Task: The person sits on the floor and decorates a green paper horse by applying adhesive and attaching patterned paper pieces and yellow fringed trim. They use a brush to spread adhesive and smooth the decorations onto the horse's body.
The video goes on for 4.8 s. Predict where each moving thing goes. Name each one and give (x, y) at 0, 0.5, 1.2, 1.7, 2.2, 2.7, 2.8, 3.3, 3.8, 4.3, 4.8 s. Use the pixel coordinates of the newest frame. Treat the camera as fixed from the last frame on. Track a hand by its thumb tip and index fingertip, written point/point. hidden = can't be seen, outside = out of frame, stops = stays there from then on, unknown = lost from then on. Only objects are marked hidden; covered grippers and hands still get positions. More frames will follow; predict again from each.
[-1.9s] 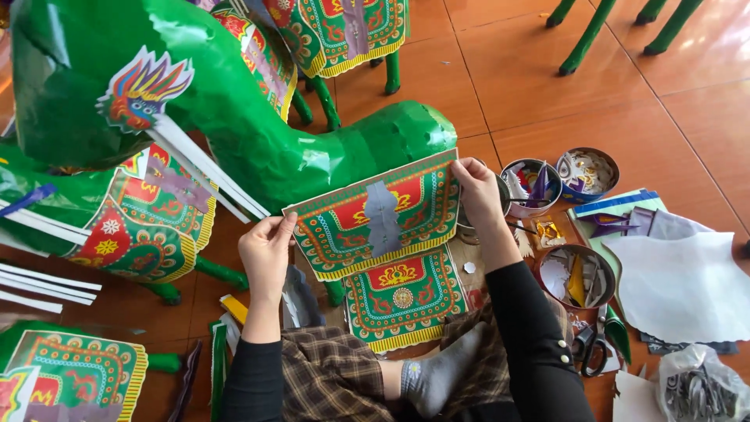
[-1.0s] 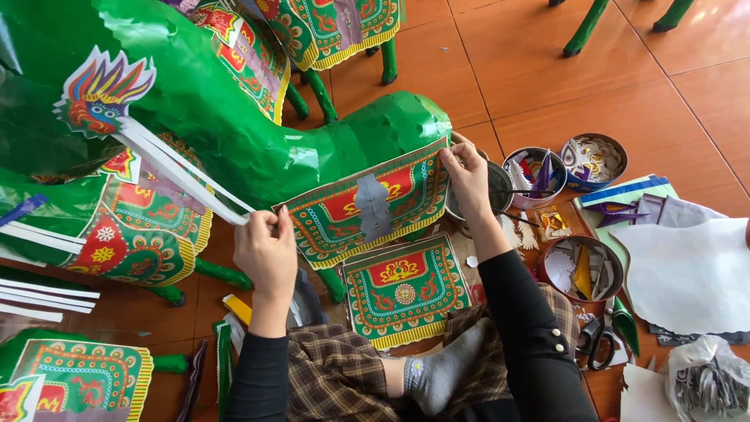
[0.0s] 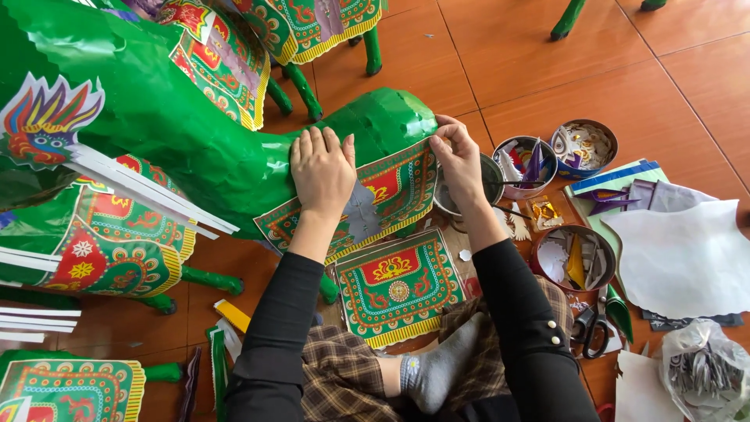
green paper horse: (225, 158) (226, 159) (230, 159) (227, 159) (237, 172) (248, 166) (247, 162) (256, 158) stops
wooden glue brush: (513, 182) (513, 182) (513, 182) (513, 182) (513, 182) (513, 182) (513, 182) (513, 182) (513, 182) (483, 186) (478, 177)
left hand: (352, 136)/(326, 131) (353, 137)/(329, 133) (353, 133)/(329, 129) (358, 133)/(329, 105) (251, 203)/(239, 188) (273, 207)/(165, 199) (269, 207)/(162, 195) (267, 237)/(191, 218) (319, 291)/(296, 276) (327, 288)/(315, 269) (327, 286)/(317, 268)
right hand: (431, 137)/(434, 137) (428, 133)/(432, 134) (450, 138)/(444, 128) (423, 163)/(423, 142) (448, 259)/(445, 251) (441, 257)/(441, 256) (439, 258)/(439, 257) (438, 267)/(438, 257) (474, 208)/(471, 211) (486, 191)/(484, 191) (491, 187)/(488, 179)

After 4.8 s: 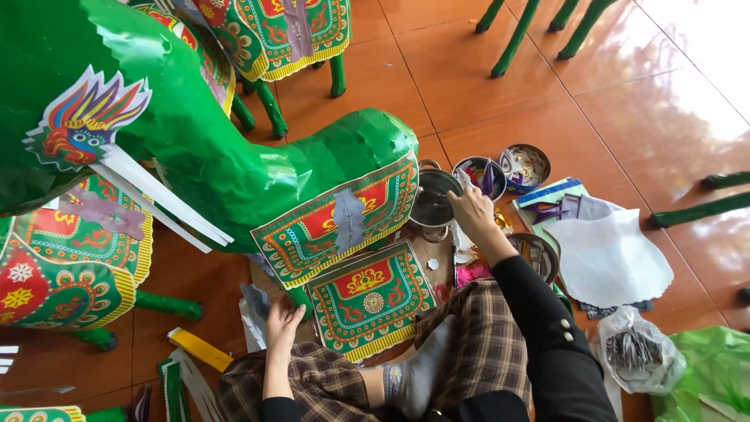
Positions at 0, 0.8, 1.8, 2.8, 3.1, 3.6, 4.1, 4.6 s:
green paper horse: (234, 173) (238, 174) (272, 176) (246, 183) (232, 185) (223, 191) (220, 201) (213, 199)
wooden glue brush: (445, 196) (424, 231) outside (153, 76) (259, 134) (266, 145) (256, 164) (248, 133)
right hand: (456, 205)/(453, 197) (433, 239)/(427, 247) (292, 32)/outside (288, 133)/(249, 118) (330, 183)/(304, 172) (330, 205)/(308, 177) (324, 226)/(304, 204) (301, 172)/(275, 152)

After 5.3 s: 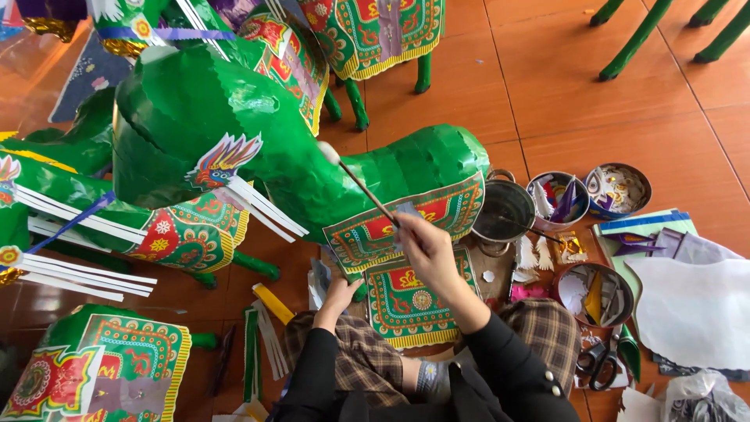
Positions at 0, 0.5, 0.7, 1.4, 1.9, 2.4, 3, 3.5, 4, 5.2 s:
green paper horse: (305, 182) (307, 176) (305, 178) (309, 178) (328, 180) (329, 187) (316, 179) stops
wooden glue brush: (363, 188) (351, 151) (356, 170) (463, 218) (505, 238) stops
yellow fringed paper strip: hidden hidden hidden hidden hidden hidden (256, 413) outside outside (399, 287)
yellow paper strips with white backing: hidden hidden hidden hidden hidden hidden (259, 415) outside outside (405, 280)
left hand: (365, 279)/(358, 277) (363, 282)/(356, 283) (366, 282)/(357, 283) (367, 281)/(358, 281) (372, 276)/(359, 293) (370, 277)/(360, 278) (272, 327)/(268, 328) (252, 414)/(248, 421) (271, 419)/outside (397, 311)/(395, 287)
right hand: (403, 232)/(391, 217) (393, 191)/(383, 180) (396, 206)/(389, 199) (441, 250)/(438, 236) (515, 254)/(511, 244) (493, 251)/(488, 240) (480, 291)/(477, 281) (468, 293)/(474, 274) (480, 295)/(479, 284) (393, 304)/(393, 303)

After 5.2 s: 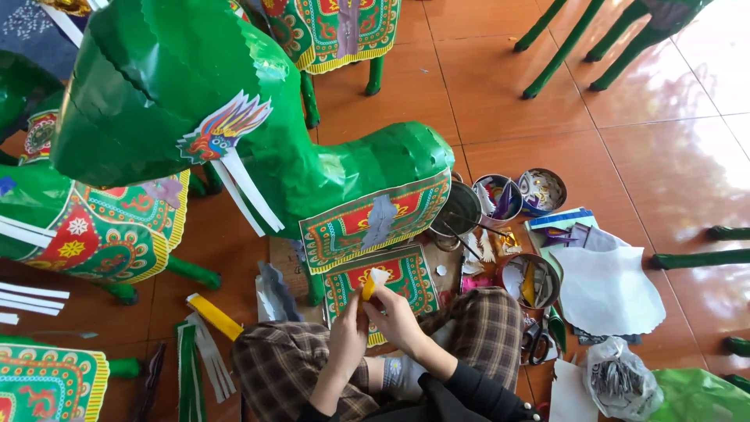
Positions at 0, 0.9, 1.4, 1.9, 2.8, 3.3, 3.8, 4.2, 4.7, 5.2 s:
yellow fringed paper strip: (371, 285) (349, 328) (364, 324) (359, 341) (359, 350) (331, 317) (314, 261) (278, 6) outside outside
yellow paper strips with white backing: (377, 278) hidden hidden (246, 407) (250, 416) stops
right hand: (364, 304)/(363, 302) (358, 319)/(354, 309) (364, 315)/(355, 313) (351, 334)/(345, 336) (353, 337)/(345, 333) (387, 324)/(368, 308) (413, 214)/(401, 202) outside outside outside

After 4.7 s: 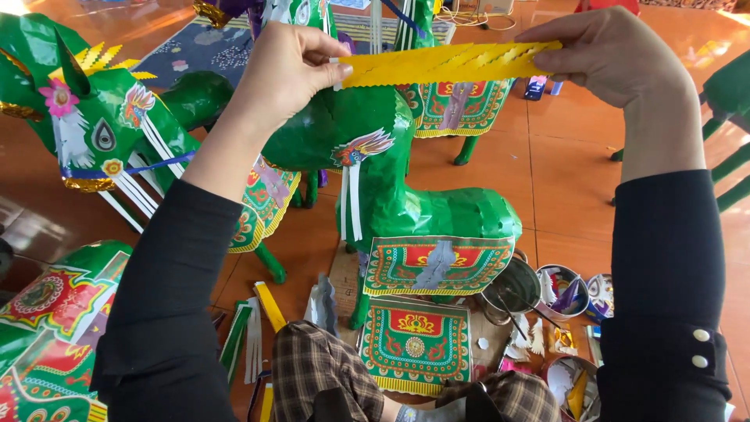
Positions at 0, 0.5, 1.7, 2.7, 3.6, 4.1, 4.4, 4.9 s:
yellow fringed paper strip: (443, 63) (453, 72) (446, 84) (425, 97) (416, 97) stops
left hand: (350, 71)/(351, 55) (353, 71)/(352, 64) (346, 78)/(353, 64) (338, 76)/(336, 68) stops
right hand: (536, 65)/(518, 38) (530, 80)/(512, 54) (503, 106)/(497, 91) (452, 138)/(450, 135) (401, 169)/(397, 160) (397, 173)/(398, 164) (398, 174)/(399, 159) (400, 173)/(405, 150)

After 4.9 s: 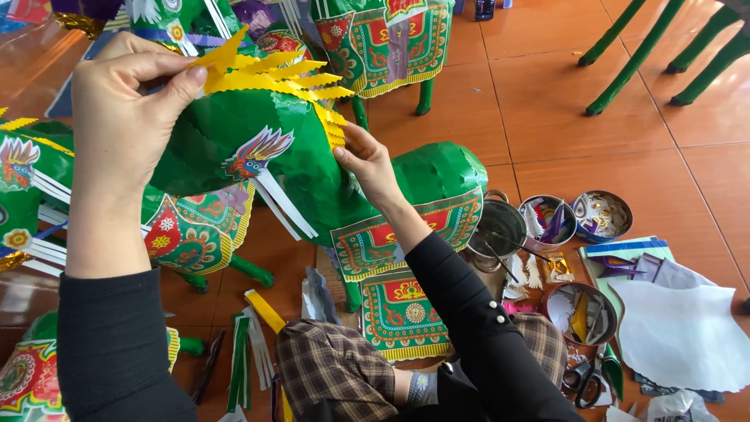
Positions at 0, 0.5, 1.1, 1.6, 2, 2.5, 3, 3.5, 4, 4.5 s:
green paper horse: (326, 190) (326, 190) (326, 190) (326, 190) (326, 190) (351, 178) (370, 182) (338, 191) (324, 216) (351, 198)
yellow fringed paper strip: (281, 80) (277, 84) (285, 81) (276, 125) stops
left hand: (206, 72)/(201, 60) (206, 73)/(201, 62) (214, 77)/(202, 62) (174, 75)/(162, 44) (317, 276)/(300, 261) (371, 288)/(363, 280) (383, 306)/(380, 303) (287, 292)/(291, 287) (319, 288)/(298, 281) (338, 290)/(329, 282)
right hand: (337, 152)/(339, 124) (336, 153)/(325, 136) (342, 159)/(331, 141) (391, 233)/(387, 222) (411, 325)/(414, 325) (340, 292)/(331, 280) (328, 209)/(346, 197) (322, 249)/(325, 241) (372, 307)/(366, 306) (407, 253)/(401, 233)

